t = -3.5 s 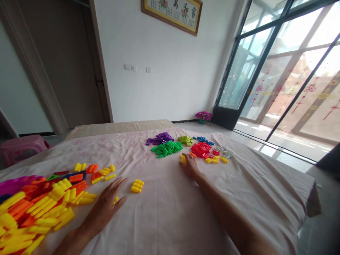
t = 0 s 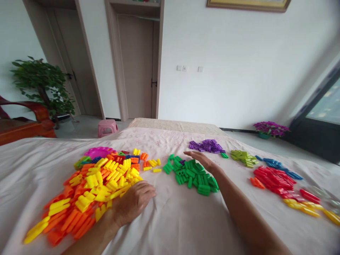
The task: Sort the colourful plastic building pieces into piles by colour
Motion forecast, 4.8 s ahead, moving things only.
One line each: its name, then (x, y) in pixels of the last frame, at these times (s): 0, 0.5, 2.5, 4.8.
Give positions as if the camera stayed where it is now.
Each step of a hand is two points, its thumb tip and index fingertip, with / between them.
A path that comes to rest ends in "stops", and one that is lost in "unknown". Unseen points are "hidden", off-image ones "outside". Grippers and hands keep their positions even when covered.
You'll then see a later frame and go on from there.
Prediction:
bunch of green building pieces: (192, 175) (180, 180) hidden (140, 179)
bunch of red building pieces: (274, 180) (274, 180) (271, 182) (207, 195)
left hand: (148, 196)/(158, 197) (171, 250)/(185, 243) unknown
right hand: (192, 154)/(187, 153) (177, 158)/(173, 157) (291, 175)/(290, 178) (256, 170)/(254, 168)

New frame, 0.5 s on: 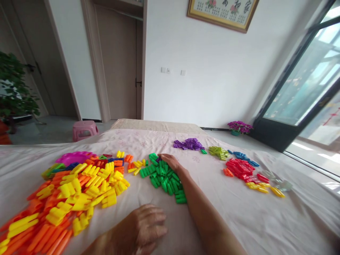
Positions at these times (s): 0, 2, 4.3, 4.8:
bunch of green building pieces: (165, 177) hidden (127, 182) (127, 182)
bunch of red building pieces: (241, 169) (238, 170) (190, 188) (190, 188)
right hand: (162, 157)/(158, 157) (251, 163)/(251, 165) (228, 161)/(226, 160) unknown

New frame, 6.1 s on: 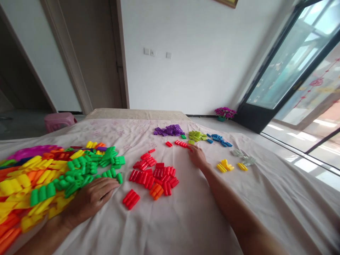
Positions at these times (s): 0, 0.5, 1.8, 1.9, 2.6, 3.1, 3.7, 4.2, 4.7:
bunch of red building pieces: (154, 176) (154, 176) (156, 175) (156, 175) (155, 175) (167, 174) (163, 176) (164, 179) (166, 174)
left hand: (111, 189)/(120, 185) (114, 189)/(124, 185) (134, 163)/(135, 159) (135, 162)/(135, 158) (139, 164)/(139, 157) (164, 152)/(168, 153) (169, 155)/(169, 149) (152, 156)/(158, 156) (166, 159)/(167, 150)
right hand: (192, 151)/(188, 145) (183, 151)/(181, 152) (174, 149)/(171, 155) (173, 149)/(170, 155) (164, 165)/(160, 160) (162, 158)/(161, 148) (170, 156)/(169, 150) (169, 160)/(167, 154) unknown

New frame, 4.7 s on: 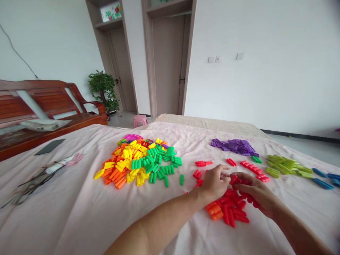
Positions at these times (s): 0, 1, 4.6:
bunch of red building pieces: (227, 198) (197, 172) (165, 168)
left hand: (230, 181)/(232, 170) (211, 197)/(223, 197) unknown

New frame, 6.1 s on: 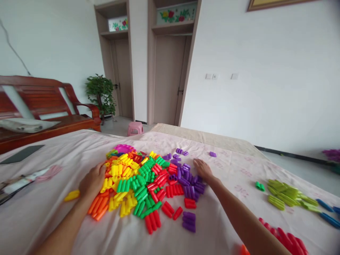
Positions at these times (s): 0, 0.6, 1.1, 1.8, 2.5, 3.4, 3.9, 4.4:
bunch of purple building pieces: (189, 181) (176, 188) (165, 195) (165, 181) (168, 184) stops
orange building block: (244, 251) (244, 251) (244, 251) (244, 251) outside (177, 201) (160, 181) (160, 181)
green building block: (260, 186) (260, 186) (260, 186) (260, 186) (260, 186) (260, 186) (260, 186) (252, 185)
small cluster of red blocks: (284, 239) (284, 239) (284, 239) (284, 239) (281, 245) (263, 242) (274, 252) (274, 252)
heap of yellow and orange pieces: (114, 183) (116, 182) (116, 185) (123, 180) stops
left hand: (104, 165)/(104, 164) (107, 165)/(109, 160) (123, 164)/(124, 156) (174, 212)/(187, 212) outside unknown
right hand: (196, 164)/(192, 161) (189, 161)/(185, 161) (164, 170)/(160, 166) (236, 222)/(228, 207) (300, 248)/(293, 230) (276, 243)/(264, 229) (289, 206)/(284, 194) (250, 187)/(249, 185)

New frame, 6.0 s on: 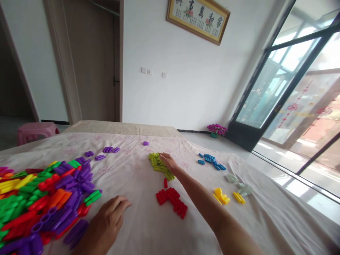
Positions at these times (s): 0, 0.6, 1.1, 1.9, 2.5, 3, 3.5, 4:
bunch of lime building pieces: (159, 164) (145, 164) (134, 167) (91, 180) (96, 178) (93, 181) stops
small bunch of yellow pieces: (221, 196) (221, 196) (221, 196) (221, 196) (221, 196) (211, 185) (82, 210) (82, 210)
small cluster of red blocks: (172, 200) (172, 200) (172, 200) (172, 200) (172, 200) (172, 200) (172, 200) (160, 195)
left hand: (121, 211)/(132, 204) (122, 212)/(132, 205) (121, 214)/(133, 213) (119, 208)/(126, 198) (94, 200)/(102, 190) (105, 239)/(119, 229) (104, 241)/(119, 230) (106, 239)/(121, 228)
right hand: (162, 156)/(161, 155) (154, 176)/(154, 167) (147, 150)/(147, 148) (114, 171)/(114, 169) (211, 195)/(215, 186) (211, 188)/(208, 183) (143, 180)/(141, 172) (158, 203)/(157, 187)

